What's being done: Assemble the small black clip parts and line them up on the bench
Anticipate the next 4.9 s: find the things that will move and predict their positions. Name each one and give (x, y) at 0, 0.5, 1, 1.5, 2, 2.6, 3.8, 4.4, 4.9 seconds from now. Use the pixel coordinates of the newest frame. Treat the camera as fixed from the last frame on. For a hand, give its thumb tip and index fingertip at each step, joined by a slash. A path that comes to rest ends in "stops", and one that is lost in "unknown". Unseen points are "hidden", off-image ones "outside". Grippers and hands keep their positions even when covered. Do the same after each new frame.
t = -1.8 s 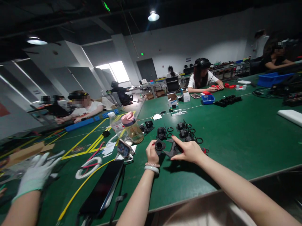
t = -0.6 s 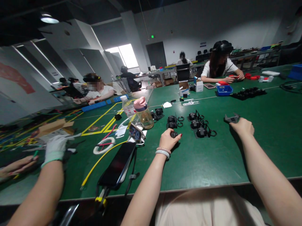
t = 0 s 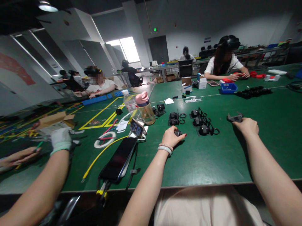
left hand: (185, 135)/(179, 132) (187, 137)/(179, 132) (188, 138)/(179, 132) (187, 138)/(179, 132) (187, 138)/(179, 132) (177, 132)/(178, 131) (179, 131)/(180, 134) (178, 131)/(179, 135) (180, 137)/(180, 134)

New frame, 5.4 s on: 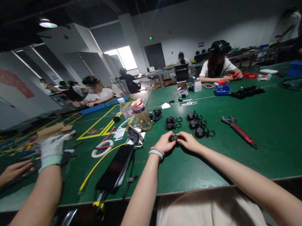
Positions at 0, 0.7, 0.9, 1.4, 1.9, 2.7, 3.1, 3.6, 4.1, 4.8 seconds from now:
black round clip part: (174, 138) (174, 138) (174, 138) (171, 141) (167, 142) stops
black round clip part: (170, 126) (170, 126) (170, 126) (170, 126) (168, 128) (172, 127) (177, 126) (185, 124) (191, 122) (193, 121)
black round clip part: (170, 120) (170, 120) (170, 120) (170, 120) hidden hidden hidden (186, 118) (192, 117) (194, 116)
black round clip part: (191, 117) (191, 117) (191, 117) (191, 117) (191, 117) (191, 117) (193, 118) (202, 115) (208, 113) (211, 112)
black round clip part: (194, 124) (194, 124) (194, 124) (194, 124) (194, 124) (194, 124) (197, 124) (206, 122) (212, 121) (216, 120)
black round clip part: (200, 132) (200, 132) (200, 132) (200, 132) (200, 132) (200, 132) (203, 132) (212, 129) (219, 128) (222, 127)
left hand: (176, 142)/(176, 139) (176, 141)/(175, 139) (176, 141)/(175, 139) (171, 144)/(172, 140) (168, 144)/(168, 142) (169, 143)/(168, 141) stops
right hand: (179, 141)/(176, 137) (178, 140)/(176, 138) (178, 140)/(175, 137) (178, 135)/(175, 128) (163, 126)/(167, 118) (170, 126)/(170, 118) (176, 124)/(177, 117) (186, 121)/(186, 114) (192, 120)/(191, 113) (194, 120)/(193, 112)

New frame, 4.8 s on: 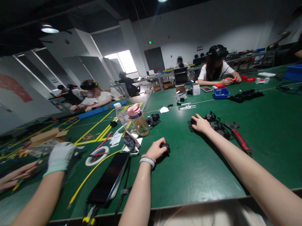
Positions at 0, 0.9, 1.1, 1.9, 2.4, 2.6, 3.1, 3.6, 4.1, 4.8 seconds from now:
black round clip part: (166, 148) (166, 148) (166, 148) (168, 148) (168, 148) (167, 148) (171, 147) (172, 146) (174, 145) (176, 146)
left hand: (166, 148)/(165, 147) (166, 148)/(166, 147) (166, 148)/(165, 147) (168, 149)/(168, 147) (168, 150)/(168, 148) (168, 150)/(168, 148) (173, 153)/(174, 138) (178, 153)/(176, 138) (181, 152)/(176, 137) (182, 156)/(178, 140)
right hand: (193, 125)/(193, 117) (193, 126)/(192, 117) (193, 126)/(193, 117) (190, 127)/(194, 114) (190, 126)/(191, 115) (186, 131)/(186, 118) (179, 157)/(173, 139) (179, 156)/(171, 142) (182, 149)/(175, 143) (182, 151)/(179, 148)

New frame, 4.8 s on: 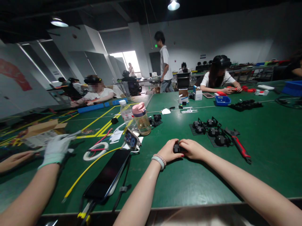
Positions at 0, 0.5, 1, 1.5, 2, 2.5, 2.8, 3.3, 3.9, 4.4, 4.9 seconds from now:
left hand: (183, 157)/(180, 142) (179, 152)/(179, 147) (179, 151)/(179, 148) (180, 151)/(180, 148) (180, 151)/(181, 148) (180, 149)/(180, 146) (181, 146)/(181, 143) (181, 145)/(182, 145) (182, 147)/(182, 147) (178, 147)/(178, 144) (180, 158)/(170, 147)
right hand: (183, 153)/(180, 150) (182, 152)/(180, 147) (182, 152)/(183, 148) (182, 152)/(184, 149) (183, 151)/(183, 149) (182, 148)/(181, 145) (182, 141)/(180, 143) (182, 141)/(181, 145) (182, 142)/(182, 146) (182, 142)/(180, 143) (188, 140)/(187, 144)

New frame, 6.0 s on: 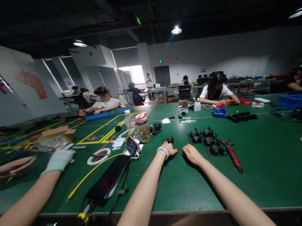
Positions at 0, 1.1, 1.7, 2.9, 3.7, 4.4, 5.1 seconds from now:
black round clip part: (196, 139) (197, 137) (196, 139) (175, 155) stops
left hand: (179, 151)/(171, 144) (177, 151)/(169, 140) (176, 151)/(167, 142) (179, 161)/(175, 146) (178, 158)/(177, 146) (180, 159)/(177, 146) (180, 156)/(176, 150)
right hand: (184, 148)/(185, 153) (195, 140)/(196, 134) (195, 144)/(198, 136) (179, 159)/(176, 153) (183, 158)/(178, 147) (184, 160)/(179, 153) (184, 160)/(179, 154)

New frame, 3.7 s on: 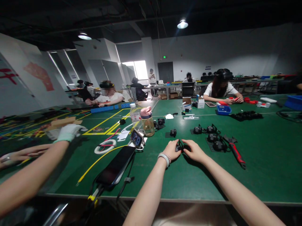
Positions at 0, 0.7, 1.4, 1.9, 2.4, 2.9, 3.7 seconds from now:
right hand: (186, 151)/(182, 141) (187, 153)/(182, 146) (187, 153)/(182, 147) (187, 153)/(182, 147) (187, 153)/(182, 147) (187, 153)/(182, 146) (187, 150)/(183, 143)

